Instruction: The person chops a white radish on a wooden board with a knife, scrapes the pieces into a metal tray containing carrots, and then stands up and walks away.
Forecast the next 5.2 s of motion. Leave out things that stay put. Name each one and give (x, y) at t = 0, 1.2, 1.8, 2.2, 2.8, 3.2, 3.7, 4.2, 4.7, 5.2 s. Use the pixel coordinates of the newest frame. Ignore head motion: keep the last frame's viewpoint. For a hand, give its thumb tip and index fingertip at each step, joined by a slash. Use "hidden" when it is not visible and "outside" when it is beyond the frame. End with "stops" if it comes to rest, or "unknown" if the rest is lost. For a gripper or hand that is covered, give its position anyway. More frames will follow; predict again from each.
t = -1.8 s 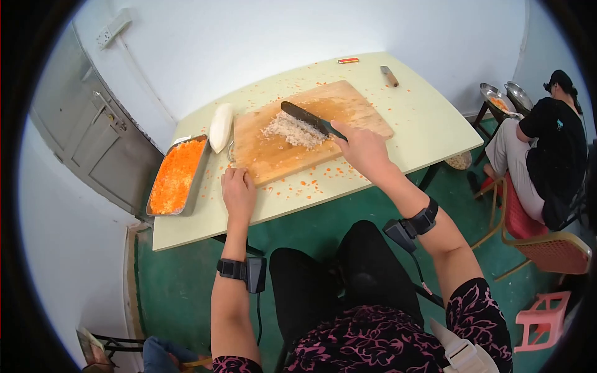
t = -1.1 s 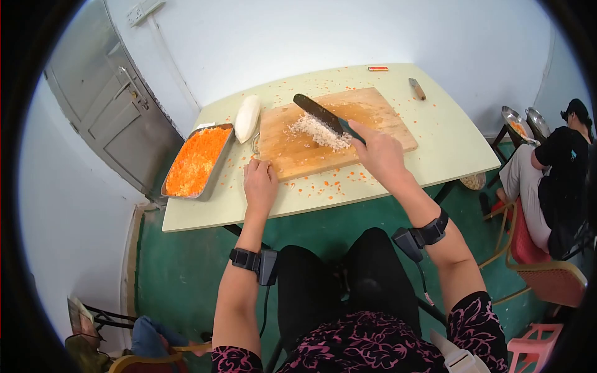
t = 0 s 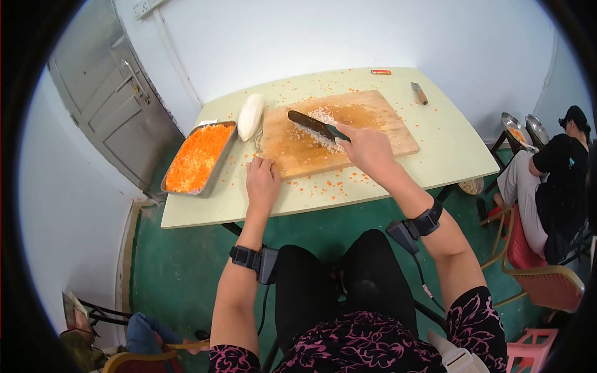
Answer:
black cleaver with teal handle: (317, 126) (330, 117) (322, 132) (333, 121) (341, 109) (336, 121) (354, 101) (344, 109) (341, 108) (405, 114)
right hand: (342, 142)/(341, 127) (357, 143)/(355, 126) (350, 150)/(348, 133) (358, 143)/(359, 127) (365, 135)/(366, 121) (360, 142)/(359, 126) (374, 125)/(375, 110) (366, 131)/(366, 115) (363, 132)/(362, 116) (425, 134)/(424, 129)

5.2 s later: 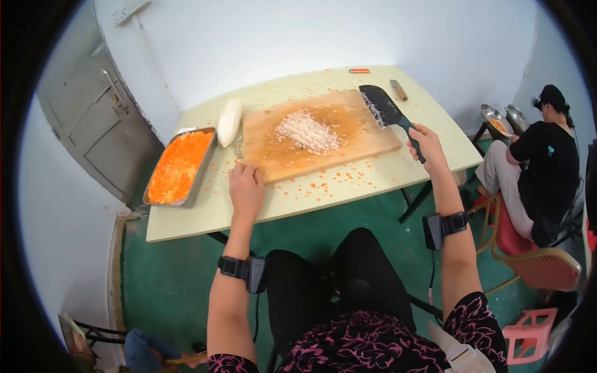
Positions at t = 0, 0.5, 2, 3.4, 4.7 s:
black cleaver with teal handle: (386, 111) (358, 128) (327, 125) (372, 111) (330, 134)
left hand: (256, 172)/(255, 168) (256, 173)/(255, 169) (263, 114)/(309, 121) (173, 150)/(174, 143) (315, 122)/(288, 125)
right hand: (408, 130)/(406, 125) (378, 154)/(380, 140) (365, 152)/(355, 148) (400, 146)/(394, 138) (343, 169)/(344, 150)

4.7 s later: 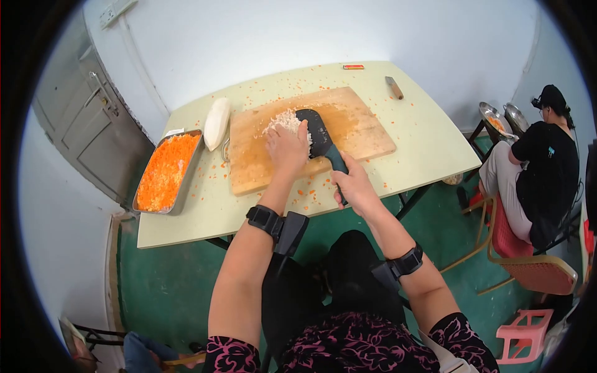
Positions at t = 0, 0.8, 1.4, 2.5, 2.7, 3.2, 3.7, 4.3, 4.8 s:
black cleaver with teal handle: (319, 138) (280, 133) (186, 155) (330, 102) (303, 111) (296, 136) (362, 134) (282, 156) (194, 152)
pile of chopped white radish: (288, 126) (247, 109) (165, 171) stops
left hand: (304, 124)/(276, 127) (277, 103)/(263, 94) (165, 150)/(163, 149) (266, 135)/(247, 131) (265, 132)/(248, 129) (265, 134)/(250, 133) (259, 139)/(253, 144) (272, 133)/(259, 130) (182, 127)/(178, 120)
right hand: (333, 176)/(335, 154) (283, 171)/(289, 144) (210, 185)/(213, 159) (351, 118)/(348, 112) (334, 124)/(330, 114) (338, 142)/(329, 129) (389, 165)/(387, 150) (296, 188)/(301, 166) (208, 178)/(210, 158)

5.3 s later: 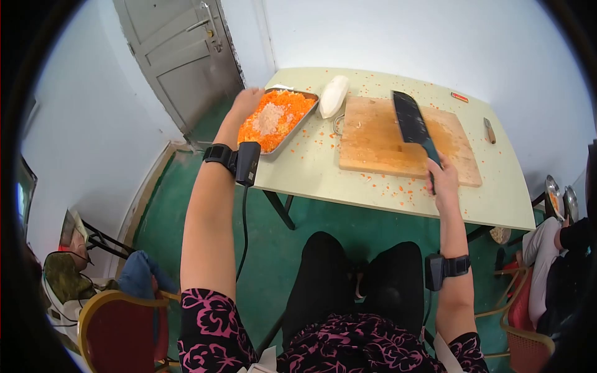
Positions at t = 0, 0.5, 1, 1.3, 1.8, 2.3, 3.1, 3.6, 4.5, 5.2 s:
black cleaver with teal handle: (412, 123) (435, 140) (408, 101) (408, 101) hidden hidden hidden hidden hidden hidden
left hand: (261, 87)/(258, 94) (271, 90)/(266, 94) (233, 65)/(242, 75) (204, 81)/(217, 83) (234, 15)/(218, 31) (190, 48)/(221, 59) (105, 302)/(115, 309) outside unknown
right hand: (428, 160)/(430, 151) (455, 169)/(457, 169) (370, 45)/(371, 52) (183, 82)/(192, 65) (233, 43)/(220, 62) (218, 47)/(222, 52) (146, 118)/(147, 108) (131, 268)/(133, 266) (163, 301)/(168, 297) outside

